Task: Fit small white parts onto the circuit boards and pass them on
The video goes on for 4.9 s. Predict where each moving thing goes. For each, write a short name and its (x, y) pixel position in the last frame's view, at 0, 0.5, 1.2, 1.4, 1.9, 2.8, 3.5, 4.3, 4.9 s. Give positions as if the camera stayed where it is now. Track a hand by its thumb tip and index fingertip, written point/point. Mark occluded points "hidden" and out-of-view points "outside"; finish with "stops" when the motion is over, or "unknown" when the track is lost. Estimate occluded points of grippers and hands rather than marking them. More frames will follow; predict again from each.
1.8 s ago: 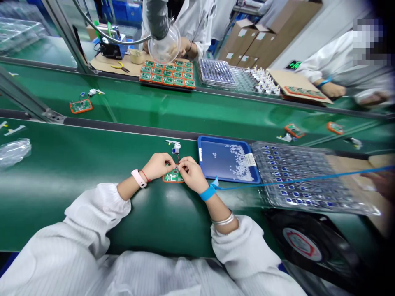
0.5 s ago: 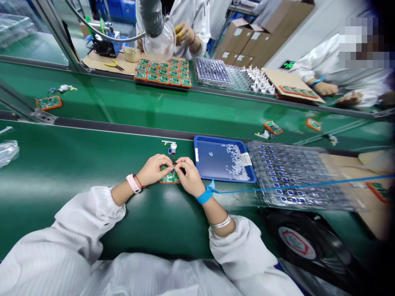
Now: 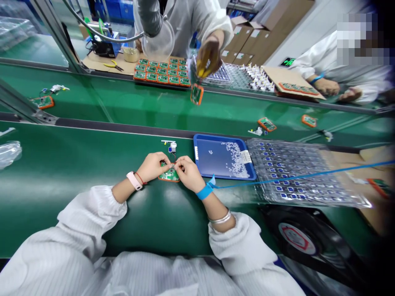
green circuit board in orange case: (169, 173) (169, 171) (159, 108) (47, 102) stops
green circuit board in orange case: (196, 94) (196, 94) (196, 94) (188, 141) (180, 151) (171, 174) stops
left hand: (172, 167)/(171, 167) (168, 177)/(171, 157) (164, 119)/(159, 106) (187, 147)/(191, 131) (178, 158)/(176, 138) (175, 167)/(175, 170) (173, 167)/(175, 165) (176, 165)/(177, 167) (175, 166)/(176, 169)
right hand: (176, 167)/(175, 171) (216, 151)/(216, 155) (215, 152)/(213, 155) (215, 152)/(213, 155) (215, 151)/(213, 155) (179, 167)/(178, 171) (215, 151)/(215, 154) (179, 165)/(178, 169) (180, 167)/(179, 171)

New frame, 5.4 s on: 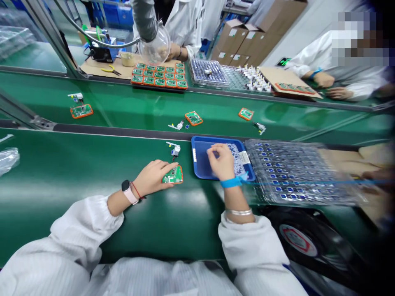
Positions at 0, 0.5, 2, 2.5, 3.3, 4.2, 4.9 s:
green circuit board in orange case: (173, 174) (139, 105) (43, 111) stops
green circuit board in orange case: (194, 118) (194, 118) (169, 153) (169, 183) (170, 184) (169, 186) (170, 183)
left hand: (174, 188)/(177, 165) (140, 110)/(128, 96) (162, 145)/(158, 145) (172, 173)/(173, 175) (171, 175)/(172, 178) (171, 176)/(173, 181) (171, 175)/(173, 175)
right hand: (207, 153)/(205, 157) (213, 152)/(211, 155) (196, 159)/(194, 163) (176, 174)/(175, 177) (176, 176)/(176, 180) (177, 177)/(177, 182) (211, 154)/(210, 157)

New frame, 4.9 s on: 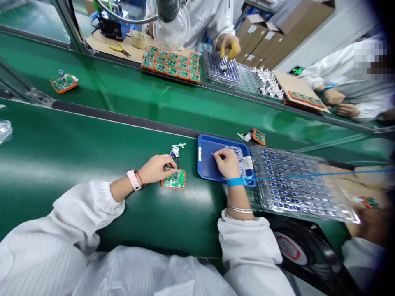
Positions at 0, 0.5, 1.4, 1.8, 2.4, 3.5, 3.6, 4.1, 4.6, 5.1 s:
green circuit board in orange case: (173, 178) (174, 180) (173, 183) (177, 180) (187, 94) (153, 92) stops
green circuit board in orange case: (259, 136) (259, 136) (259, 136) (259, 136) (259, 136) (259, 136) (259, 136) (259, 136) (212, 117) (205, 108)
left hand: (174, 170)/(176, 170) (178, 170)/(179, 173) (174, 172)/(176, 176) (174, 192)/(178, 171) (166, 101)/(155, 85) (156, 110)/(155, 106) (159, 112)/(158, 107) (195, 127)/(193, 120) (204, 128)/(196, 118) (191, 119)/(185, 109)
right hand: (216, 154)/(215, 157) (187, 168)/(185, 172) (180, 174)/(179, 178) (234, 170)/(237, 167) (239, 171)/(237, 169) (224, 163)/(222, 161) (219, 160)/(216, 158) (223, 160)/(220, 160) (227, 164)/(221, 162) (226, 163)/(218, 159)

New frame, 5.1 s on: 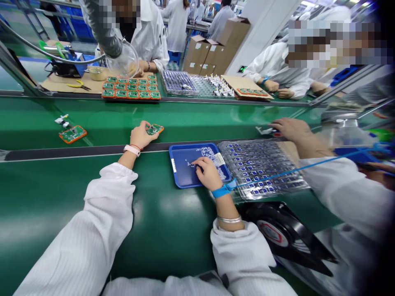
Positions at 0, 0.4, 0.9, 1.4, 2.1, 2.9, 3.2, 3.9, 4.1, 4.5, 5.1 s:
green circuit board in orange case: (154, 129) (149, 161) (137, 205) (122, 218) (124, 218) (128, 217) (131, 214) (128, 213) (126, 216) (121, 221) (127, 217)
left hand: (158, 136)/(150, 127) (151, 166)/(149, 153) (147, 204)/(153, 185) (145, 192)/(146, 180) (149, 189)/(151, 192) (148, 192)/(150, 195) (152, 200)/(150, 192) (154, 211)/(153, 189) (153, 208)/(152, 190) (151, 191)/(153, 191) (150, 190)/(150, 194)
right hand: (199, 167)/(192, 165) (197, 165)/(195, 166) (195, 165)/(196, 168) (196, 166)/(197, 169) (154, 188)/(154, 193) (155, 191)/(155, 196) (171, 177)/(170, 181) (195, 166)/(195, 169) (196, 167)/(196, 169) (154, 188)/(154, 193) (154, 191)/(154, 196)

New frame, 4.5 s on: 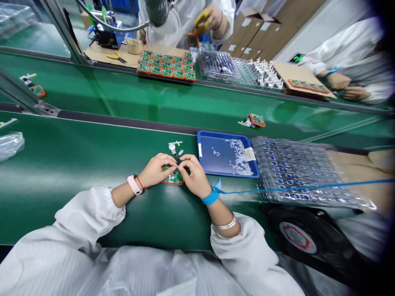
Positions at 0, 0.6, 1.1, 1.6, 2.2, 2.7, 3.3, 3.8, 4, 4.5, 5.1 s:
green circuit board in orange case: (173, 176) (171, 178) (183, 175) (155, 105) (90, 92) stops
green circuit board in orange case: (193, 39) (193, 39) (193, 39) (193, 39) (181, 152) (177, 166) (175, 162) (182, 163) (180, 164) (177, 167) (179, 171)
left hand: (177, 168)/(178, 168) (174, 168)/(174, 171) (178, 181)/(178, 158) (160, 110)/(152, 96) (177, 163)/(179, 143) (177, 163)/(177, 165) (176, 177)/(178, 160) (182, 175)/(182, 161) (182, 164)/(183, 163) (179, 164)/(181, 167) (179, 162)/(179, 166)
right hand: (181, 166)/(180, 170) (178, 169)/(178, 174) (223, 154)/(222, 157) (221, 155)/(220, 159) (193, 160)/(192, 163) (180, 163)/(179, 166) (209, 153)/(207, 156) (221, 154)/(221, 158) (198, 158)/(197, 162) (184, 165)/(183, 169) (185, 165)/(184, 169)

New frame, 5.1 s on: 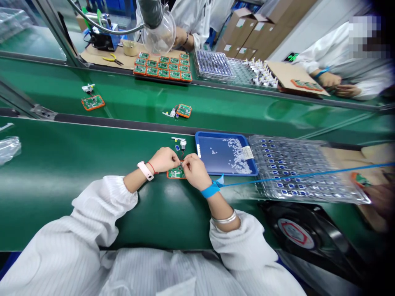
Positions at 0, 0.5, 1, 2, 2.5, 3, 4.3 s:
green circuit board in orange case: (177, 172) (183, 158) (129, 103) (104, 104) stops
green circuit board in orange case: (184, 110) (184, 110) (184, 110) (175, 163) (170, 172) (170, 173) (173, 170)
left hand: (177, 163)/(178, 166) (180, 163)/(179, 143) (140, 109)/(130, 99) (171, 173)/(170, 160) (176, 165)/(176, 167) (174, 164)/(174, 168) (176, 163)/(176, 165)
right hand: (184, 165)/(182, 169) (220, 150)/(220, 153) (218, 152)/(217, 156) (193, 159)/(192, 162) (179, 165)/(177, 168) (178, 165)/(177, 168) (197, 158)/(196, 161)

